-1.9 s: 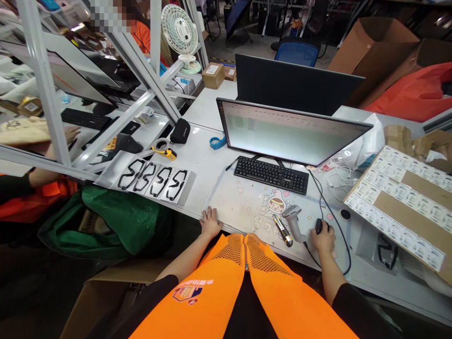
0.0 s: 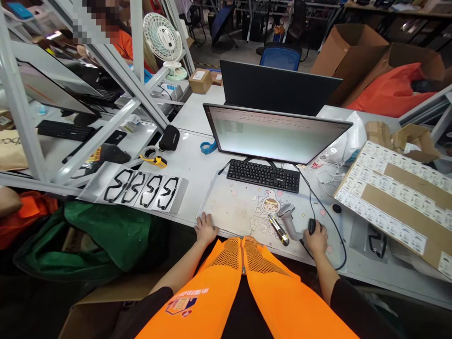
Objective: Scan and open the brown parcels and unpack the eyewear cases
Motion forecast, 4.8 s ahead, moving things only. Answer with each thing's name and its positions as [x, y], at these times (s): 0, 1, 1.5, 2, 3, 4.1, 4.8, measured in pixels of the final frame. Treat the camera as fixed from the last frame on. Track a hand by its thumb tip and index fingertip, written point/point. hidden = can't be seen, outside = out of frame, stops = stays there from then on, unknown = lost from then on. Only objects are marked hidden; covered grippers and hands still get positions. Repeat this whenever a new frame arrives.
left hand: [214, 227]/[209, 215] [215, 227]/[210, 215] [215, 227]/[209, 215] [215, 227]/[209, 215] [213, 227]/[210, 215] [210, 207]/[206, 199] [210, 206]/[206, 198]

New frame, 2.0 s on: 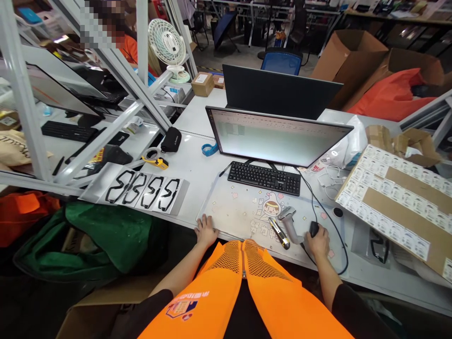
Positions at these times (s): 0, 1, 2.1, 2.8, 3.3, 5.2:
left hand: [215, 229]/[210, 217] [213, 229]/[210, 217] [210, 209]/[207, 201] stops

